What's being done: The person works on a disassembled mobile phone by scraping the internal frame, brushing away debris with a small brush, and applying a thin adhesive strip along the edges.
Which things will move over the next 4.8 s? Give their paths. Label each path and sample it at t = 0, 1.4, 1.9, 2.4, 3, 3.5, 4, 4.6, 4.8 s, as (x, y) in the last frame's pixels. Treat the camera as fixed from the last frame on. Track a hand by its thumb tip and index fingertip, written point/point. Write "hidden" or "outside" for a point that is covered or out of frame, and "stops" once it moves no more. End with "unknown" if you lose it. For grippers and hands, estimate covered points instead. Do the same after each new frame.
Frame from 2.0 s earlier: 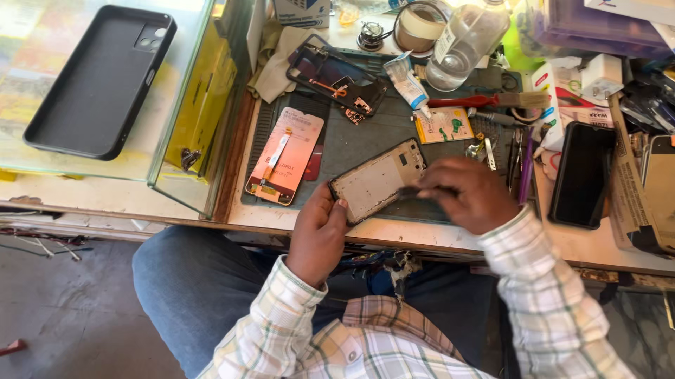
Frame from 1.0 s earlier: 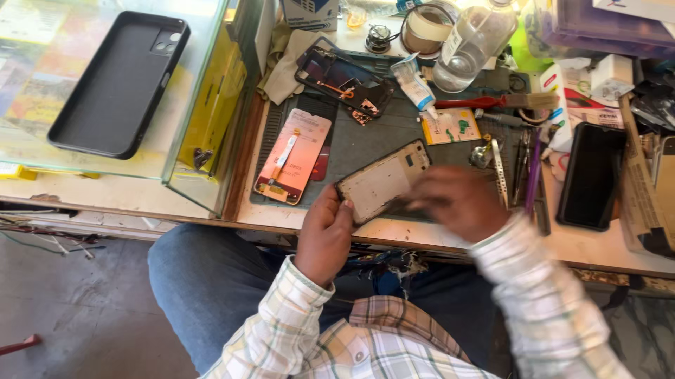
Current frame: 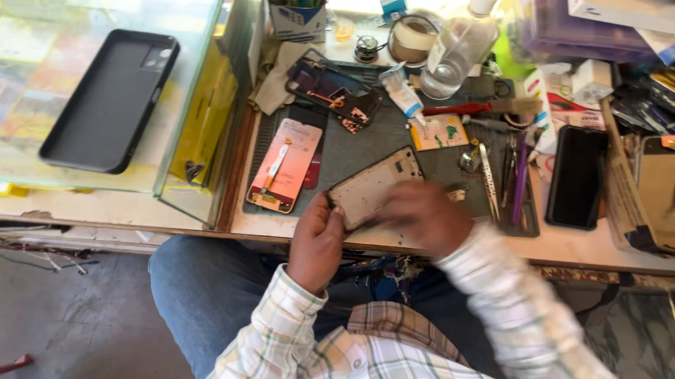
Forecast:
phone internal frame: (376, 187) (370, 187) (371, 195) (368, 202) (362, 199) stops
black wire brush: (388, 219) (448, 176) (452, 165) (434, 175) (441, 187) (442, 180) (421, 160) (446, 190) (435, 168)
left hand: (341, 209)/(352, 196) (338, 207)/(347, 191) (335, 209)/(345, 199) (326, 210)/(341, 202) (323, 208)/(337, 196) stops
right hand: (392, 220)/(384, 215) (434, 188)/(431, 183) (445, 173)/(444, 160) (435, 185)/(431, 173) (424, 187)/(428, 185) (427, 182)/(429, 181) (429, 170)/(430, 165) (435, 194)/(434, 190) (435, 179)/(435, 173)

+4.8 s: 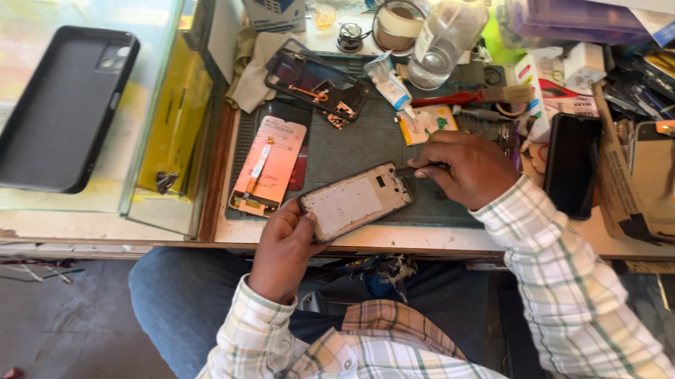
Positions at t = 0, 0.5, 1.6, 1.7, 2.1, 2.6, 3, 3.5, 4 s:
phone internal frame: (354, 202) (352, 202) (339, 215) (350, 208) (347, 215) (353, 208) (354, 216) (356, 186) (357, 195)
black wire brush: (430, 167) (382, 171) (347, 183) (361, 179) (350, 176) (359, 150) (354, 178) (341, 224) (365, 273)
right hand: (431, 179)/(430, 172) (373, 180)/(374, 171) (334, 195)/(331, 188) (332, 194)/(329, 187) (328, 197)/(327, 189) (327, 187)/(337, 182) (329, 190)/(328, 184) (349, 235)/(348, 227) (367, 272)/(354, 264)

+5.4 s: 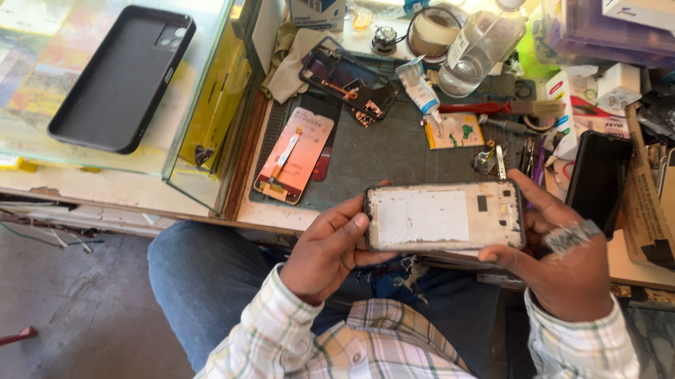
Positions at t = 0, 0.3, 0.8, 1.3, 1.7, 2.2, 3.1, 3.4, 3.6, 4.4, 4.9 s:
phone internal frame: (444, 216) (469, 232) (434, 245) (325, 273) (357, 274) (385, 265) (388, 281) (384, 283) (384, 288) (377, 298) (372, 301)
black wire brush: (559, 242) (625, 268) (612, 293) (497, 226) (483, 144) (488, 125) stops
red-handled paintbrush: (501, 107) (501, 107) (501, 107) (501, 107) (501, 107) (501, 107) (522, 140) (463, 127) (419, 138) (387, 127) (387, 123)
left hand: (364, 214)/(388, 190) (376, 237)/(399, 197) (340, 250)/(361, 208) (263, 277)/(281, 248) (300, 273)/(320, 248) (333, 253)/(354, 232) (334, 265)/(355, 248) (334, 269)/(356, 247) (334, 270)/(357, 249) (327, 277)/(352, 255) (323, 281)/(348, 258)
right hand: (486, 250)/(513, 176) (529, 274)/(559, 179) (507, 302)/(531, 192) (476, 243)/(468, 193) (473, 150)/(472, 122) (506, 169)/(509, 152) (486, 151)/(495, 140) (429, 134)/(432, 132) (395, 146)/(400, 138) (345, 134)/(350, 125) (363, 135)/(365, 119)

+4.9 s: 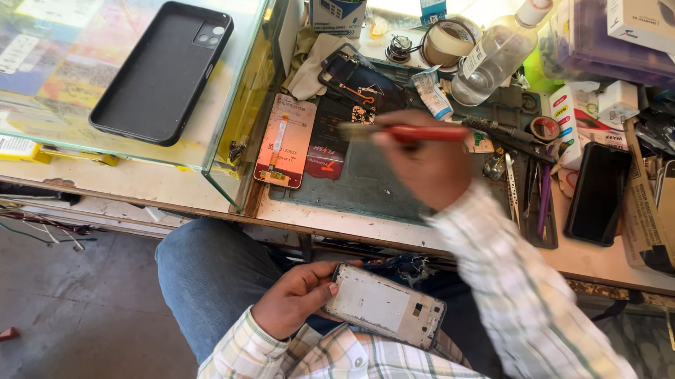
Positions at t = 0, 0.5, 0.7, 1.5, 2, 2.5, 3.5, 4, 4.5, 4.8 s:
phone internal frame: (385, 306) (392, 311) (397, 312) (394, 308) (396, 312) (390, 320) (397, 314) (391, 309) (391, 308) (387, 304)
red-handled paintbrush: (405, 133) (459, 147) (371, 159) (428, 162) (400, 210) (290, 234) (430, 209) (403, 149) (422, 167) (385, 183)
left hand: (337, 287)/(360, 264) (344, 290)/(369, 270) (349, 290)/(374, 270) (350, 288)/(371, 272) (353, 292)/(375, 274) (356, 295)/(370, 290) (355, 293)/(378, 275) (347, 288)/(368, 272) (345, 286)/(367, 267) (344, 284)/(363, 268)
right hand: (384, 143)/(385, 128) (422, 148)/(431, 151) (366, 174)/(372, 172) (403, 183)/(422, 186) (386, 206)/(408, 223) (278, 252)/(282, 237) (409, 199)/(406, 188) (372, 166)/(368, 159) (414, 165)/(414, 150) (384, 181)/(382, 162)

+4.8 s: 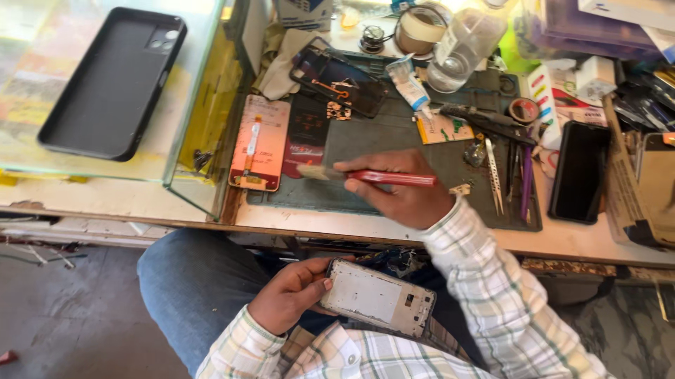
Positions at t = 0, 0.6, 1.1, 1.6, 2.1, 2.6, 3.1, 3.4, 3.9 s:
phone internal frame: (378, 298) (382, 292) (376, 274) (390, 235) (405, 175) (415, 167) (410, 164) stops
red-handled paintbrush: (365, 176) (442, 160) (574, 133) (538, 111) (533, 108) stops
left hand: (333, 281)/(352, 263) (331, 279)/(352, 258) (320, 266)/(336, 243) (327, 227)/(344, 206) (349, 171)/(358, 146) (355, 164)/(369, 143) (355, 165)/(361, 147) (360, 170)/(355, 148) (358, 173)/(343, 138)
right hand: (364, 174)/(361, 155) (422, 157)/(422, 143) (539, 129)/(546, 111) (546, 117)/(522, 97) (518, 136)/(511, 120) (444, 183)/(449, 148) (442, 179)/(449, 149) (434, 180)/(448, 150) (430, 183)/(449, 149)

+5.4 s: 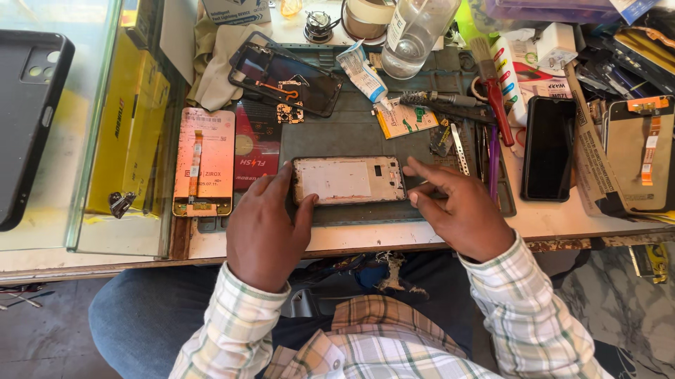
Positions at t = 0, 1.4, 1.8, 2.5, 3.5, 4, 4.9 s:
phone internal frame: (349, 180) (341, 181) (341, 181) (341, 181) (302, 180) (300, 181) (309, 185)
small metal blade: hidden (408, 181) (408, 181) (401, 162) hidden hidden hidden
left hand: (310, 196)/(286, 162) (334, 206)/(288, 152) (329, 212)/(299, 140) (353, 245)/(337, 187) (361, 262)/(338, 199) (362, 263)/(337, 198) (360, 259)/(339, 207)
right hand: (413, 197)/(409, 158) (410, 186)/(420, 181) (410, 185)/(421, 184) (401, 173)/(407, 157) (321, 163)/(326, 161) (319, 164)/(323, 160) (313, 168)/(319, 164)

